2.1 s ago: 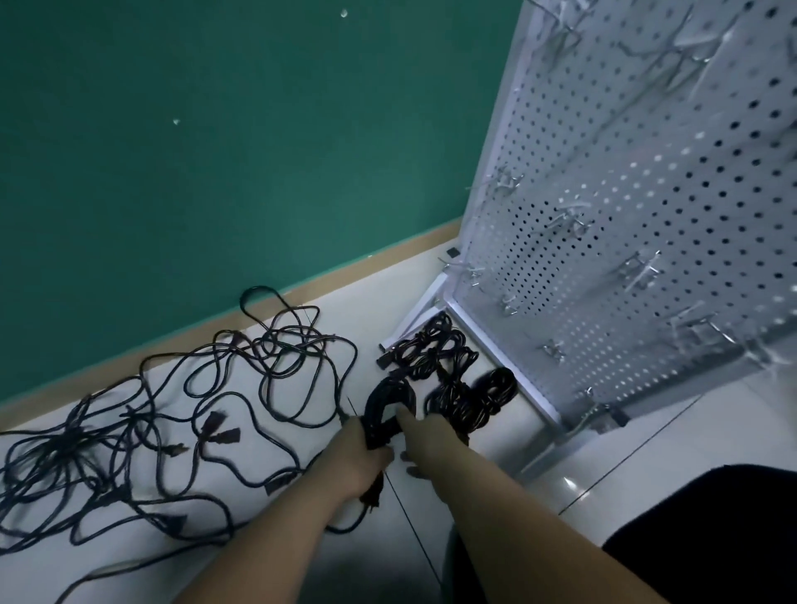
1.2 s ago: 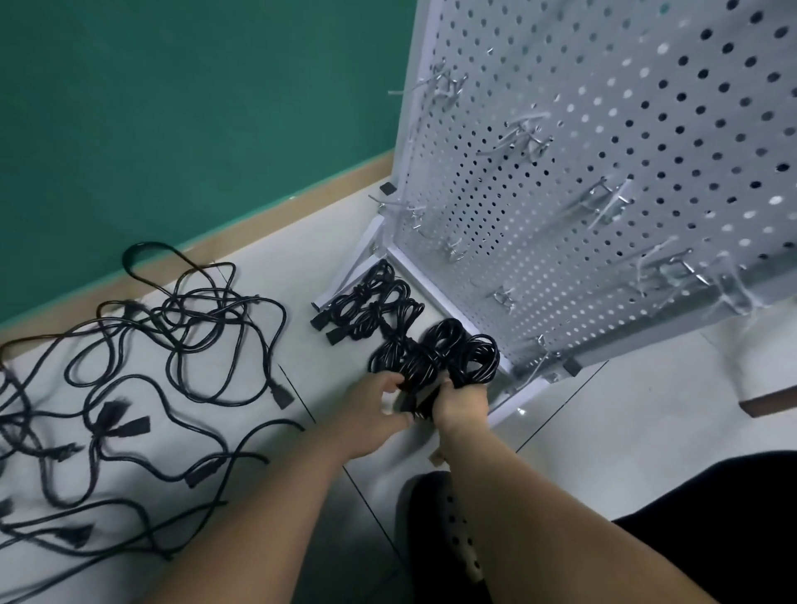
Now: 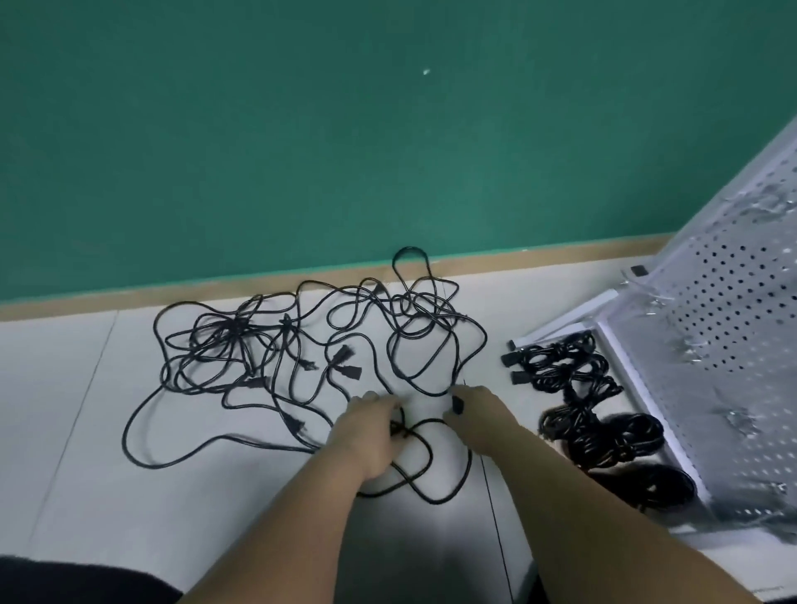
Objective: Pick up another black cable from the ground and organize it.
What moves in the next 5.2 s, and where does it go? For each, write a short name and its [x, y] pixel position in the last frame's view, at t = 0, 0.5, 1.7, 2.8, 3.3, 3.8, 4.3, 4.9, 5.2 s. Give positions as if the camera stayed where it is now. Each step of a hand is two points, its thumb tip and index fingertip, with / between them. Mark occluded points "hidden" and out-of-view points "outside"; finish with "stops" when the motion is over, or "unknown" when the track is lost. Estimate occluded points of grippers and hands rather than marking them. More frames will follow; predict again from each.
black power cable with plug: [438, 326] [440, 332] [356, 188] [341, 190] [358, 191] [371, 206] [325, 186] [193, 206] [343, 198]
left hand: [401, 433]/[399, 399] [390, 428]/[383, 396] [244, 129]/[270, 148] [280, 162]/[309, 165] [311, 175]/[337, 159] [331, 196]/[361, 200] [301, 170]/[317, 197] [117, 115]/[138, 136] [306, 153]/[303, 212]
right hand: [445, 413]/[450, 390] [438, 424]/[443, 403] [332, 195]/[317, 209] [308, 165]/[303, 166] [319, 129]/[326, 137] [355, 74]/[317, 68] [347, 90]/[310, 89] [315, 227]/[332, 255] [329, 117]/[330, 110]

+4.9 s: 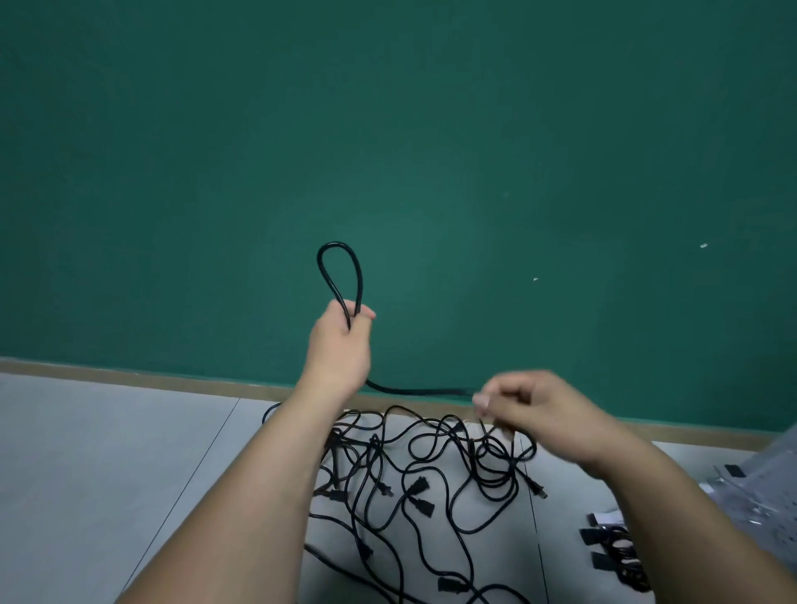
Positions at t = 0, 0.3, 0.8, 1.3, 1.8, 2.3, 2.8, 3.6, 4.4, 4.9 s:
black power cable with plug: [361, 349] [468, 361] [461, 346] [480, 365] [488, 391] [482, 383] [481, 383] [487, 384] [387, 340] [491, 377]
left hand: [367, 310]/[370, 318] [485, 359]/[460, 382] [455, 350]/[468, 372] [482, 366]/[493, 387] [505, 384]/[507, 416] [497, 377]/[491, 394] [487, 369]/[492, 404] [489, 380]/[496, 404] [389, 317]/[394, 336] [497, 380]/[490, 398]
right hand: [474, 399]/[479, 418] [497, 336]/[499, 333] [496, 346]/[486, 361] [502, 323]/[506, 329] [506, 331]/[491, 318] [510, 336]/[498, 342] [508, 334]/[485, 328] [509, 332]/[488, 324] [489, 367]/[487, 383] [508, 330]/[521, 335]

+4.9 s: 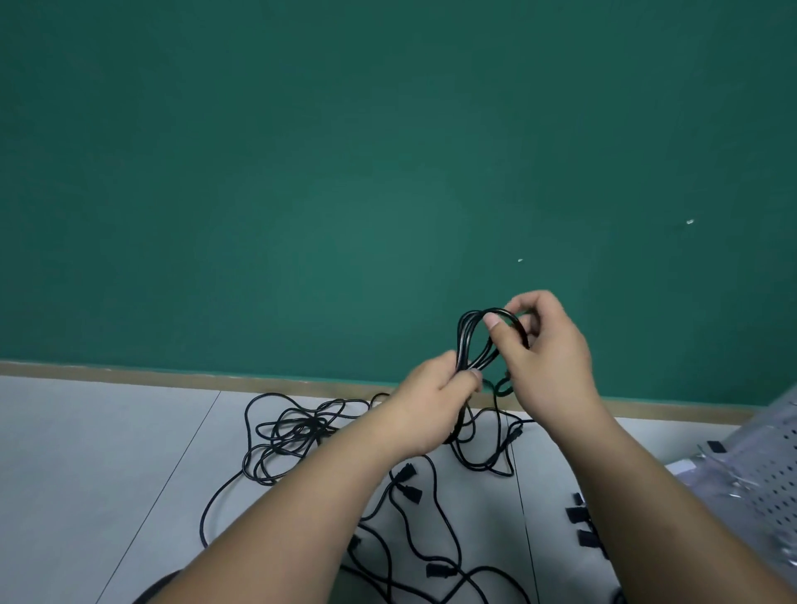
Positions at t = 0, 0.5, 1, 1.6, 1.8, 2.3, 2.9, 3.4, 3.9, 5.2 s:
black power cable with plug: [473, 365] [458, 357] [462, 358] [465, 361] [466, 362] [350, 307] [465, 365] [452, 350] [476, 358] [458, 362]
left hand: [480, 368]/[473, 387] [462, 351]/[467, 361] [474, 358]/[477, 378] [472, 341]/[480, 372] [477, 355]/[485, 375] [360, 289]/[373, 305] [493, 377]/[463, 386] [462, 353]/[466, 350] [494, 366]/[495, 366] [481, 357]/[477, 382]
right hand: [490, 315]/[505, 320] [491, 320]/[470, 316] [489, 317]/[484, 320] [488, 315]/[493, 305] [494, 313]/[487, 302] [453, 404]/[463, 414] [473, 334]/[495, 329] [499, 307]/[486, 310] [506, 301]/[486, 331] [484, 314]/[460, 330]

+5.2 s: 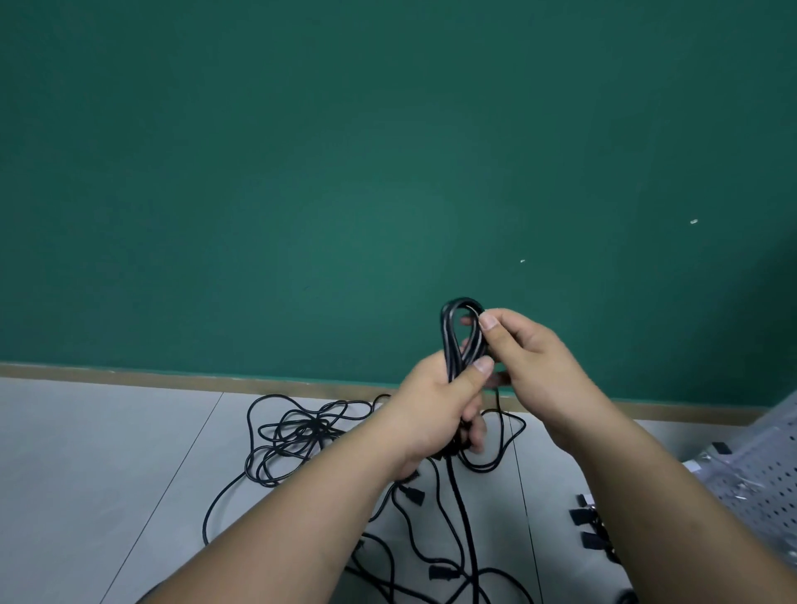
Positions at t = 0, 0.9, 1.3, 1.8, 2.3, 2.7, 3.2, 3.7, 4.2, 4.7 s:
black power cable with plug: [461, 364] [359, 306] [429, 348] [456, 360] [453, 356] [455, 361] [474, 384] [474, 372] [413, 328] [427, 338]
left hand: [483, 359]/[479, 383] [376, 287]/[370, 312] [457, 335]/[440, 364] [476, 368]/[458, 385] [477, 368]/[475, 371] [475, 363]/[484, 372] [503, 400]/[488, 410] [498, 371]/[493, 382] [437, 322]/[431, 339] [434, 345]/[429, 359]
right hand: [486, 315]/[463, 331] [425, 397]/[432, 405] [472, 356]/[470, 353] [507, 315]/[497, 309] [490, 329]/[485, 323] [494, 325]/[477, 305] [464, 333]/[468, 338] [497, 295]/[481, 311] [447, 358]/[429, 377] [456, 374]/[451, 352]

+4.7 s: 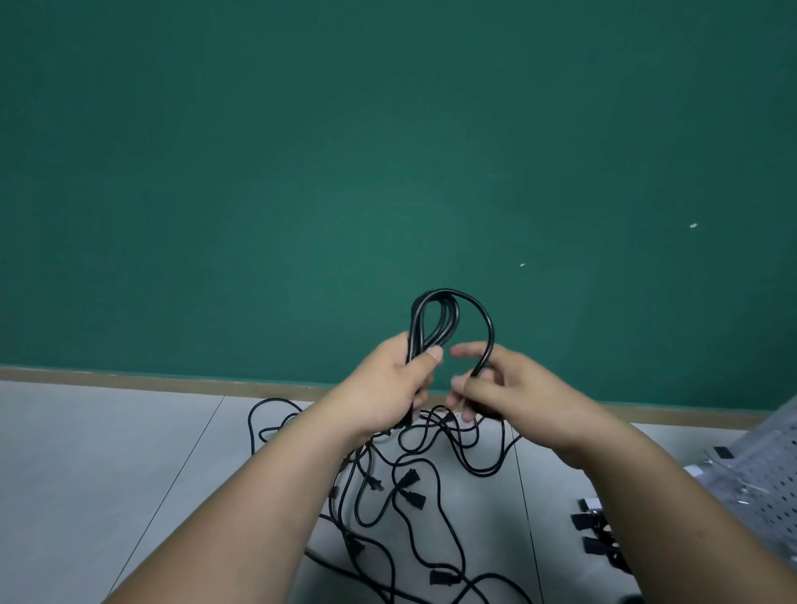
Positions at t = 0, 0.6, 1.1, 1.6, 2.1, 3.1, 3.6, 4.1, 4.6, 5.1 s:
black power cable with plug: [427, 342] [409, 353] [434, 389] [476, 425] [475, 365] [495, 408] [510, 408] [463, 362] [422, 343] [462, 400]
left hand: [434, 349]/[430, 363] [422, 360]/[399, 373] [428, 407]/[422, 399] [488, 460]/[460, 446] [475, 384]/[453, 389] [495, 420]/[470, 410] [504, 405]/[471, 424] [474, 384]/[447, 364] [436, 354]/[416, 357] [477, 417]/[444, 404]
right hand: [456, 378]/[451, 357] [476, 404]/[473, 422] [448, 363]/[451, 381] [453, 373]/[450, 380] [487, 374]/[482, 389] [475, 385]/[498, 380] [520, 366]/[510, 370] [478, 377]/[462, 382] [464, 372]/[460, 379] [474, 391]/[470, 389]

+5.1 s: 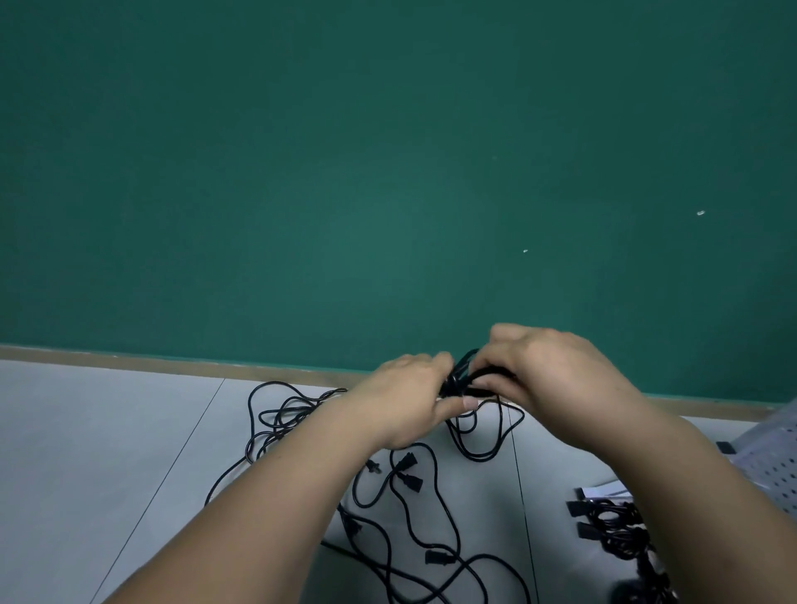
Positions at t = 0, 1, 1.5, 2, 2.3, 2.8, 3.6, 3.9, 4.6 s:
black power cable with plug: [461, 384] [435, 319] [445, 309] [449, 313] [443, 306] [467, 322] [486, 329] [489, 331] [454, 309]
left hand: [476, 401]/[443, 387] [435, 315]/[430, 322] [438, 308]/[437, 326] [446, 319]/[442, 322] [441, 313]/[437, 314] [458, 330]/[455, 319] [498, 351]/[482, 332] [500, 337]/[479, 345] [475, 309]/[459, 332]
right hand: [474, 375]/[470, 372] [468, 355]/[466, 364] [488, 331]/[475, 319] [470, 323]/[466, 332] [479, 323]/[460, 323] [472, 317]/[475, 361] [493, 316]/[475, 308] [496, 318]/[484, 307] [481, 323]/[466, 308]

